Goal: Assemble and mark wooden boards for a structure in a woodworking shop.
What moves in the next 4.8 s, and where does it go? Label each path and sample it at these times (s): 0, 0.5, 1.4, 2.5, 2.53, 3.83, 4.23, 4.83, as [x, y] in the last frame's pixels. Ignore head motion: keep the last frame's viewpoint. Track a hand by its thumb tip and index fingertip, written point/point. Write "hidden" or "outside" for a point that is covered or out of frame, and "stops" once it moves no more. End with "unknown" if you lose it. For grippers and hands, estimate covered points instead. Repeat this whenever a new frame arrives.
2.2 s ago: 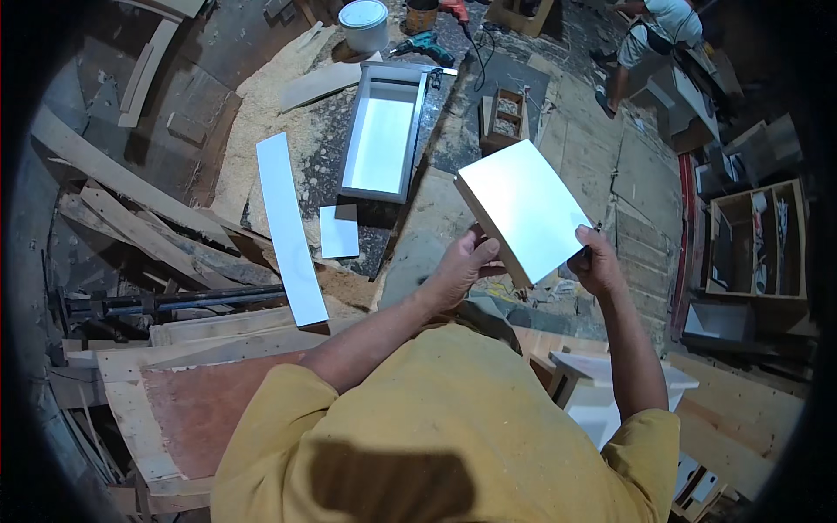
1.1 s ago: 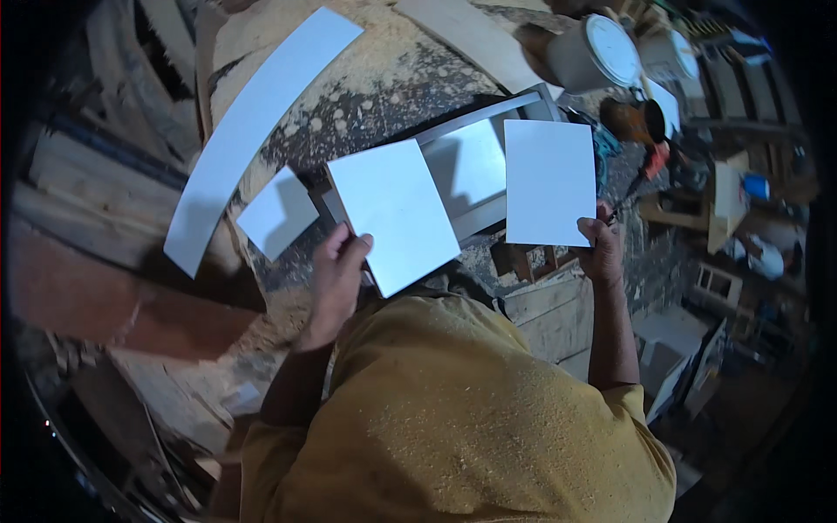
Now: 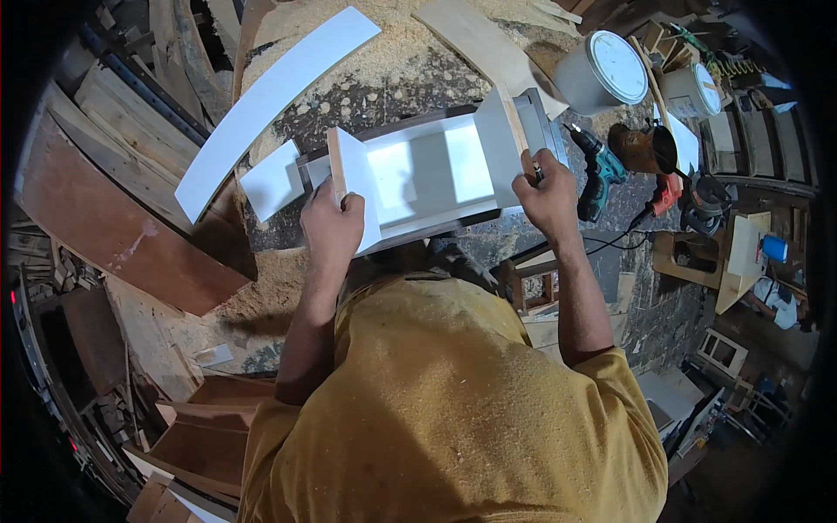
white-faced wooden board: [353, 186] [356, 189] [356, 177] [362, 190] [363, 191] [364, 199] [363, 185] [531, 170]
white-faced wooden board: [504, 146] [508, 144] [506, 139] [512, 146] [515, 145] [629, 204] [577, 168] [583, 174]
dark marking pen: [538, 173] [540, 174] hidden [554, 168] [557, 169] [655, 256] [642, 232] [611, 186]
left hand: [349, 196]/[342, 186] [356, 203]/[343, 186] [351, 194]/[338, 181] [389, 197]/[377, 187] [392, 197]/[380, 188] [392, 203]/[380, 195] [370, 225]/[369, 199] [502, 212]/[536, 191]
right hand: [525, 179]/[535, 171] [528, 180]/[540, 172] [511, 181]/[523, 170] [541, 182]/[548, 177] [542, 182]/[549, 177] [637, 246]/[638, 232] [597, 197]/[594, 191] [585, 188]/[563, 174]

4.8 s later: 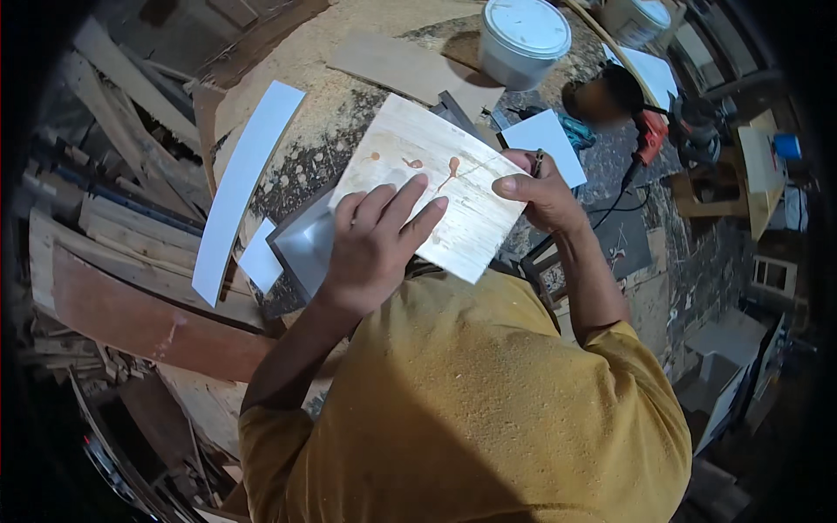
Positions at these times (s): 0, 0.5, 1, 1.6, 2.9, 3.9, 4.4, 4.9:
white-faced wooden board: [432, 186] [443, 246] [462, 252] [465, 260] [528, 249] [529, 274] [528, 275] [590, 269]
dark marking pen: [538, 162] [529, 196] [542, 204] [542, 209] [570, 260] [560, 276] [575, 274] [658, 301]
left hand: [414, 240]/[436, 207] [443, 234]/[421, 192] [449, 233]/[432, 198] [452, 242]/[432, 209] [515, 237]/[508, 231] [507, 254]/[499, 259] [493, 263]/[494, 263] [531, 266]/[526, 269]
right hand: [500, 180]/[483, 171] [489, 234]/[487, 218] [503, 243]/[498, 226] [505, 248]/[501, 232] [550, 270]/[560, 256] [545, 288]/[554, 282] [555, 287]/[561, 275] [620, 297]/[625, 292]

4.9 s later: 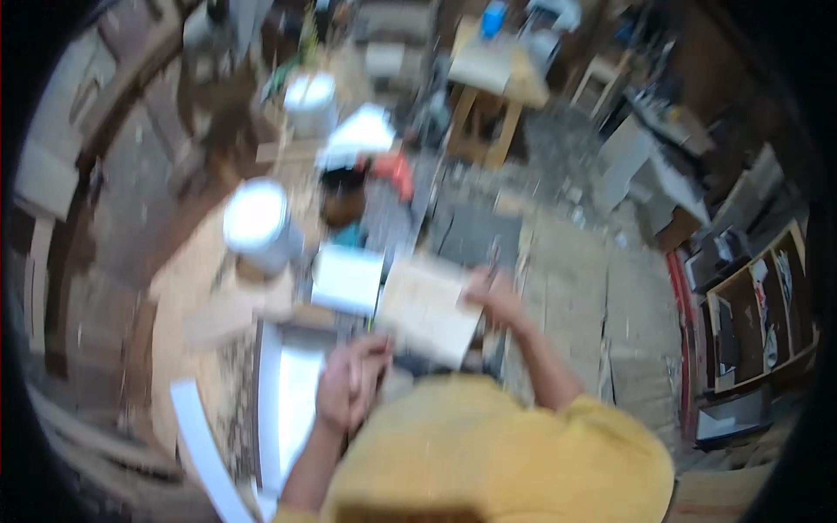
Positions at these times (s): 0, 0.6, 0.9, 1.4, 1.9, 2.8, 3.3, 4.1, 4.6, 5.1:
white-faced wooden board: [429, 310] [457, 285] [438, 336] [428, 363] [429, 368] [428, 361] [411, 368] [410, 362] [418, 372] [414, 362]
dark marking pen: [493, 259] [535, 251] [504, 295] [476, 320] [478, 324] [482, 306] [453, 309] [454, 312] [460, 311] [463, 308]
left hand: [363, 367]/[366, 370] [429, 338]/[401, 303] [422, 332]/[391, 299] [410, 362]/[376, 339] [410, 365]/[379, 340] [403, 359]/[374, 336] [379, 369]/[355, 355] [389, 365]/[384, 364] [391, 394]/[387, 392] [358, 416]/[357, 415]
right hand: [466, 296]/[470, 287] [508, 271]/[501, 265] [479, 322]/[479, 318] [457, 351]/[460, 344] [457, 353]/[459, 348] [453, 340]/[458, 326] [435, 343]/[436, 336] [435, 341]/[441, 338] [445, 342]/[453, 329] [448, 332]/[445, 328]

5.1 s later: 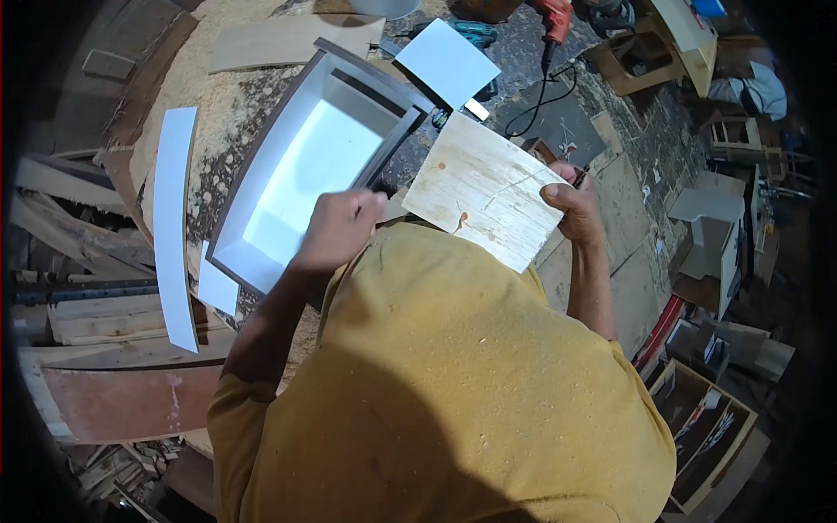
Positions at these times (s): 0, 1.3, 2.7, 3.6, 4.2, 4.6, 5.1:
white-faced wooden board: [487, 191] [485, 176] [484, 183] [484, 183] [480, 178] stops
dark marking pen: [579, 178] [577, 160] [571, 154] [571, 146] [569, 144] stops
left hand: [383, 213]/[380, 211] [434, 155]/[428, 150] [423, 173]/[422, 166] [415, 186]/[420, 169] [417, 179]/[422, 166] [410, 177]/[413, 169] [410, 176]/[415, 168]
right hand: [550, 188]/[543, 181] [548, 173]/[537, 164] [538, 172]/[531, 164] [538, 171]/[531, 159] [534, 168]/[528, 155] stops

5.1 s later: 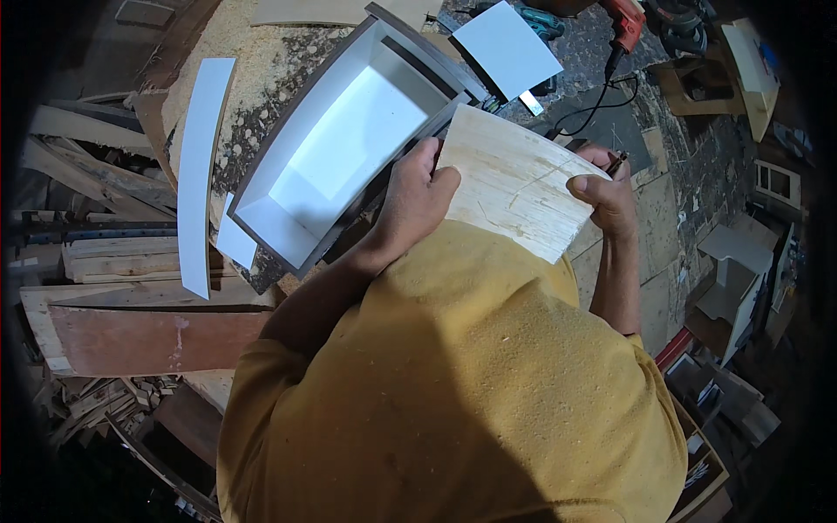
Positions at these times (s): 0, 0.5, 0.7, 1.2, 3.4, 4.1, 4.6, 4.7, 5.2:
white-faced wooden board: [519, 180] [519, 180] [518, 179] [515, 172] [470, 103] [463, 128] [299, 219] [293, 222] [274, 215]
dark marking pen: [617, 165] [617, 164] [617, 161] [615, 157] [564, 130] [569, 142] [399, 222] [373, 235] [415, 193]
left hand: [449, 167]/[455, 157] [447, 170]/[456, 161] [445, 172]/[453, 158] [442, 157]/[447, 151] [436, 137]/[436, 108] [391, 149]/[403, 142] [243, 236]/[286, 188] [261, 222]/[284, 198] [276, 214]/[286, 199]
right hand: [577, 182]/[572, 166] [575, 182]/[570, 167] [577, 179]/[571, 165] [575, 170]/[569, 160] [522, 134]/[549, 97] [525, 150]/[516, 122] [387, 224]/[348, 206] [380, 232]/[339, 216] [397, 197]/[376, 176]

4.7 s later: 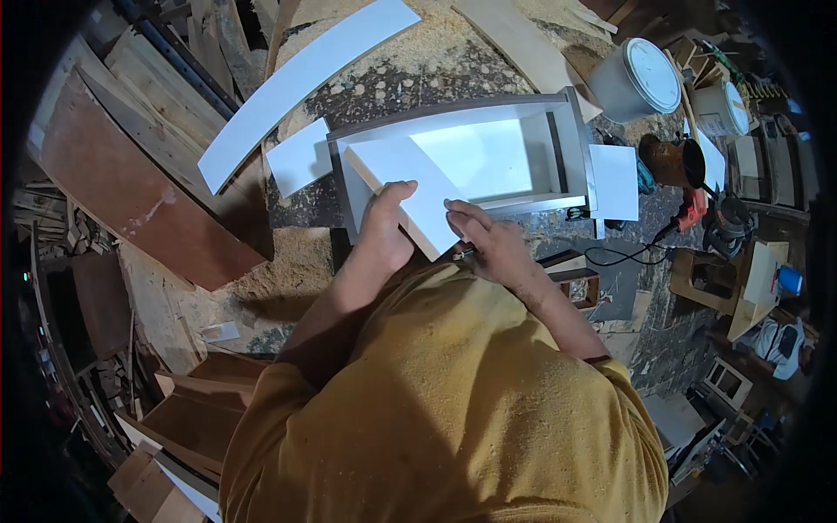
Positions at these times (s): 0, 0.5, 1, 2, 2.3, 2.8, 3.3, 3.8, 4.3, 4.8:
white-faced wooden board: [411, 194] [382, 172] [389, 166] [398, 172] [402, 171] [409, 172] [409, 172] [406, 173] [400, 185] [397, 187]
dark marking pen: [464, 252] [519, 243] [523, 229] [525, 235] [526, 235] [526, 232] [527, 231] [530, 185] [514, 192] [515, 192]
left hand: [398, 173]/[418, 168] [391, 174]/[398, 167] [396, 157]/[400, 154] [406, 168]/[401, 154] [412, 168]/[405, 153] [419, 166]/[408, 148] [418, 166]/[410, 151] [416, 162]/[406, 158] [404, 169]/[395, 175] [407, 170]/[397, 183]
right hand: [467, 253]/[452, 219] [499, 236]/[501, 211] [516, 235]/[517, 219] [515, 233]/[517, 227] [515, 234]/[515, 227] [512, 232]/[511, 225] [513, 229]/[512, 223] [523, 188]/[526, 179] [513, 194]/[518, 184] [515, 195]/[518, 186]

